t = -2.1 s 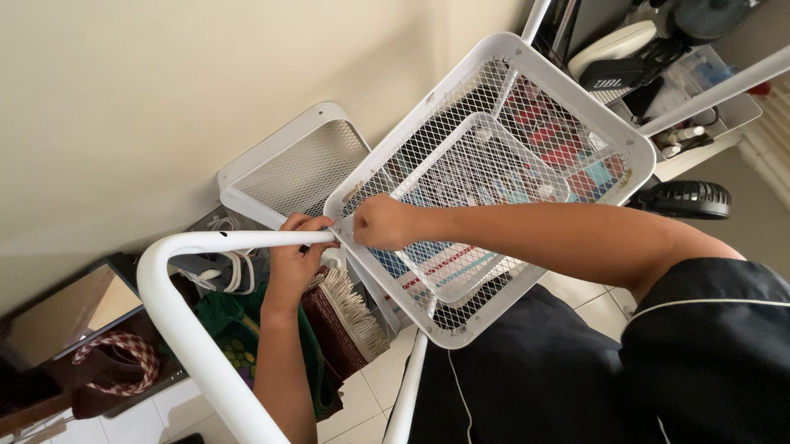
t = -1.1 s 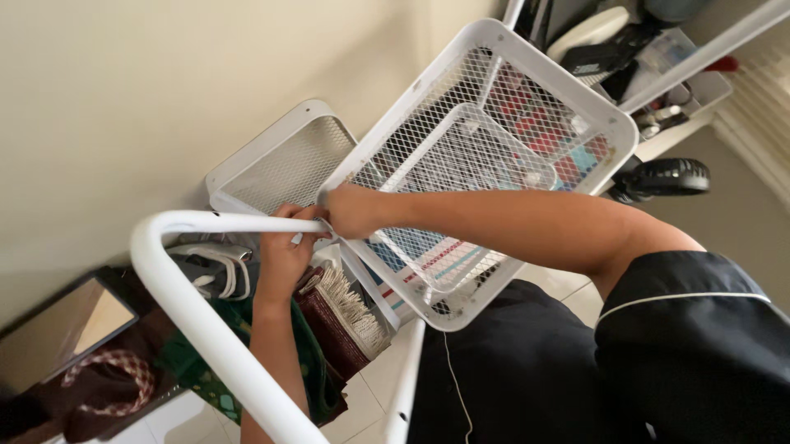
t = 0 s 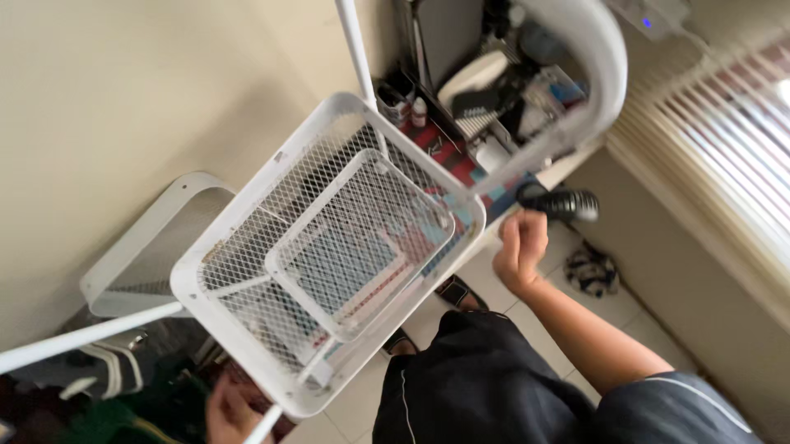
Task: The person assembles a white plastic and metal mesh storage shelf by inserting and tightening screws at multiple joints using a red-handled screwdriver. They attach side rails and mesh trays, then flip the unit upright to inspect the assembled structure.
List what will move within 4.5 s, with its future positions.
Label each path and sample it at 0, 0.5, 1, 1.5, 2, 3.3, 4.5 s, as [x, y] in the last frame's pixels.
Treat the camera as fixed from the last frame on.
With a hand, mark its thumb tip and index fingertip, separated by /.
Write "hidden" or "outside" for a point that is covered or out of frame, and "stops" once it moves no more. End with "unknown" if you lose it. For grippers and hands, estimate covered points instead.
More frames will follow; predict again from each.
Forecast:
red-handled screwdriver: hidden hidden [421, 342] [244, 414] [230, 405] [244, 389] [233, 402]
left hand: [245, 370]/[230, 359] [390, 365]/[391, 352] [427, 349]/[428, 341] [247, 427]/[234, 414] [232, 416]/[221, 405] [237, 401]/[244, 395] [225, 427]/[218, 418]
right hand: [511, 223]/[513, 221] [454, 219]/[459, 217] [437, 359]/[429, 349] [272, 401]/[265, 369] [278, 374]/[278, 364] [275, 379]/[274, 373] [297, 350]/[310, 341]

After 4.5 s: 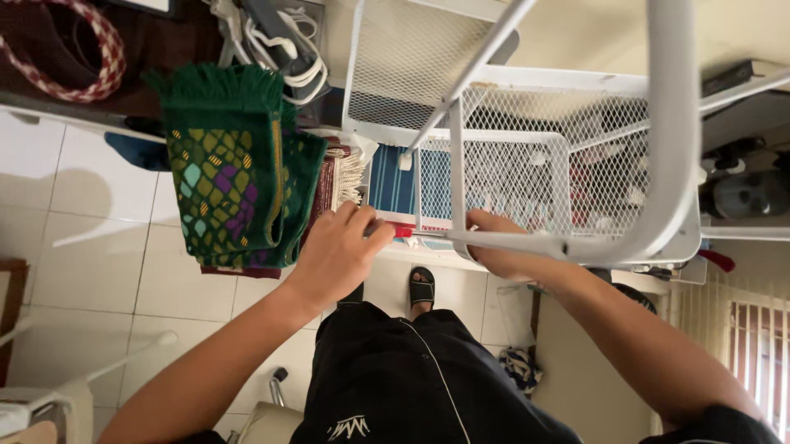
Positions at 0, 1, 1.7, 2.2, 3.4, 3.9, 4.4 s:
red-handled screwdriver: [401, 231] [397, 226] [392, 223] [399, 226] hidden [388, 241] [398, 235]
white shelf frame with mesh baskets: [568, 170] [578, 171] [581, 171] [596, 180] [608, 193] [614, 193] [619, 182]
left hand: [370, 242]/[380, 231] [374, 231]/[370, 227] [380, 234]/[376, 217] [377, 228]/[381, 215] [351, 229]/[366, 215] [374, 235]/[380, 232] [389, 248]/[381, 235]
right hand: [455, 236]/[459, 238] [458, 231]/[453, 231] [456, 239]/[447, 236] [461, 259]/[453, 236] [456, 246]/[454, 245] [462, 248]/[458, 247] [474, 258]/[457, 238]

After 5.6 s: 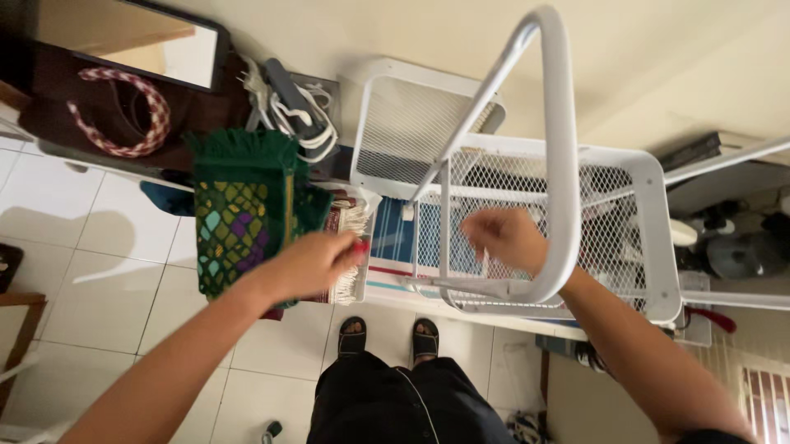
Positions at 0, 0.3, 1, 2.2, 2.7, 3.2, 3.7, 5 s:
red-handled screwdriver: [362, 248] [396, 176] [408, 175] [421, 168] [415, 161] [412, 164] [414, 159] [410, 164]
white shelf frame with mesh baskets: [549, 232] [549, 232] [549, 232] [549, 232] [573, 241] [582, 240] [588, 235] [592, 232]
left hand: [363, 256]/[353, 255] [397, 183]/[385, 185] [407, 183]/[395, 182] [408, 174]/[405, 173] [412, 170]/[394, 165] [401, 174]/[394, 167] [397, 169]/[392, 158] [402, 163]/[390, 184]
right hand: [466, 230]/[463, 231] [469, 173]/[457, 160] [470, 175]/[463, 166] [471, 173]/[468, 175] [470, 168]/[465, 163] [466, 168]/[459, 169] [468, 167]/[460, 165] [463, 164]/[457, 162]

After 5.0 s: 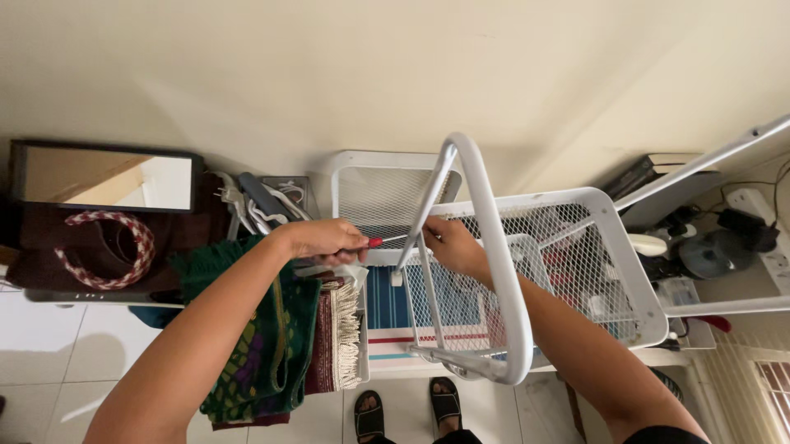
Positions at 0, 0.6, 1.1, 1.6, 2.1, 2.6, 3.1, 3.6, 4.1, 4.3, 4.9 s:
red-handled screwdriver: [374, 242] [379, 228] [378, 235] [347, 241] [369, 314] hidden hidden hidden [475, 409] [475, 409] hidden
white mesh tray with stickers: [393, 201] [393, 201] [393, 201] [393, 201] [393, 201] [393, 201] [391, 198] [421, 137] hidden hidden outside
left hand: [367, 243]/[360, 264] [364, 236]/[369, 226] [367, 245]/[360, 241] [344, 248]/[341, 249] [379, 311]/[376, 316] [374, 314]/[365, 314] [342, 180]/[338, 154] [330, 102]/[340, 81] outside [407, 331]/[437, 289] outside
right hand: [421, 232]/[416, 231] [422, 230]/[415, 232] [424, 230]/[417, 231] [421, 232]/[419, 233] [497, 274]/[492, 260] [597, 372]/[604, 371] [520, 384]/[521, 378] [517, 382]/[519, 377] [704, 332]/[676, 308] outside outside/[784, 355]

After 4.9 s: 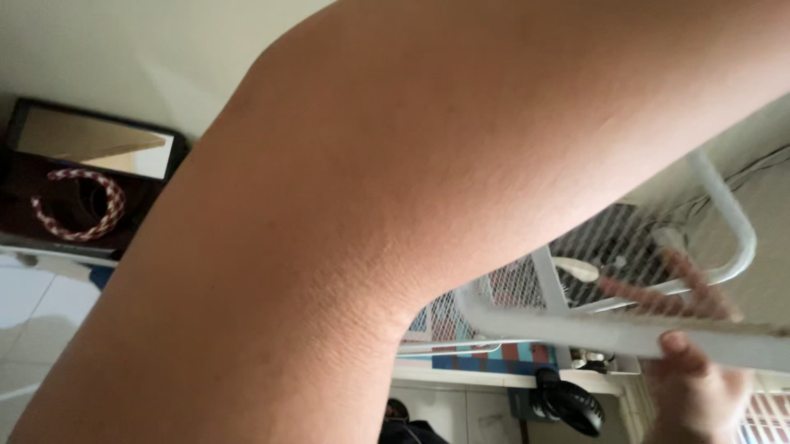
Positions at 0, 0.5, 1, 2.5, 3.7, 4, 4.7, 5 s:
white mesh tray with stickers: [642, 241] [526, 235] [483, 224] [580, 236] [487, 225] [503, 210] [496, 255] [510, 229]
white shelf frame with mesh baskets: [488, 290] [488, 290] [488, 290] [643, 277] [501, 281] [481, 290] [467, 299] [466, 298]
left hand: [370, 314]/[374, 287] [367, 154]/[358, 110] [351, 276]/[349, 240] [597, 298]/[606, 284] [277, 203]/[302, 147] [289, 193]/[334, 142] [304, 179]/[343, 139] [320, 206]/[341, 157]
right hand: [665, 327]/[663, 265] [507, 349]/[511, 311] [490, 290]/[469, 274] [617, 281]/[592, 257] [621, 274]/[597, 247] [633, 278]/[611, 248] [632, 310]/[614, 255] [639, 314]/[634, 256]

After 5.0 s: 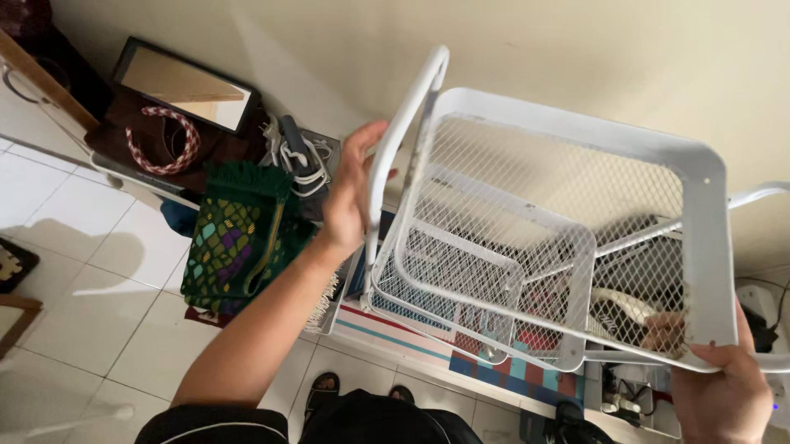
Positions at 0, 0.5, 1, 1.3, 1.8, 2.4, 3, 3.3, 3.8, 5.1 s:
white mesh tray with stickers: [555, 234] [544, 220] [565, 202] [548, 219] [545, 221] [542, 211] [535, 214] [526, 208] [533, 202] [535, 220]
white shelf frame with mesh baskets: [491, 263] [484, 255] [505, 250] [492, 257] [492, 258] [503, 251] [509, 257] [533, 267] [509, 269] [476, 263]
left hand: [357, 161]/[388, 127] [409, 217]/[396, 146] [400, 263]/[401, 156] [422, 248]/[412, 168] [429, 258]/[412, 190] [427, 246]/[402, 187] [407, 240]/[385, 188] [414, 227]/[388, 176] [396, 214]/[370, 162] [410, 224]/[387, 175]
right hand: [701, 349]/[703, 284] [696, 337]/[674, 290] [697, 332]/[702, 258] [683, 330]/[681, 261] [673, 326]/[677, 251] [678, 336]/[681, 243] [689, 318]/[671, 263] [725, 340]/[712, 268] [719, 353]/[750, 304] [733, 337]/[720, 289]

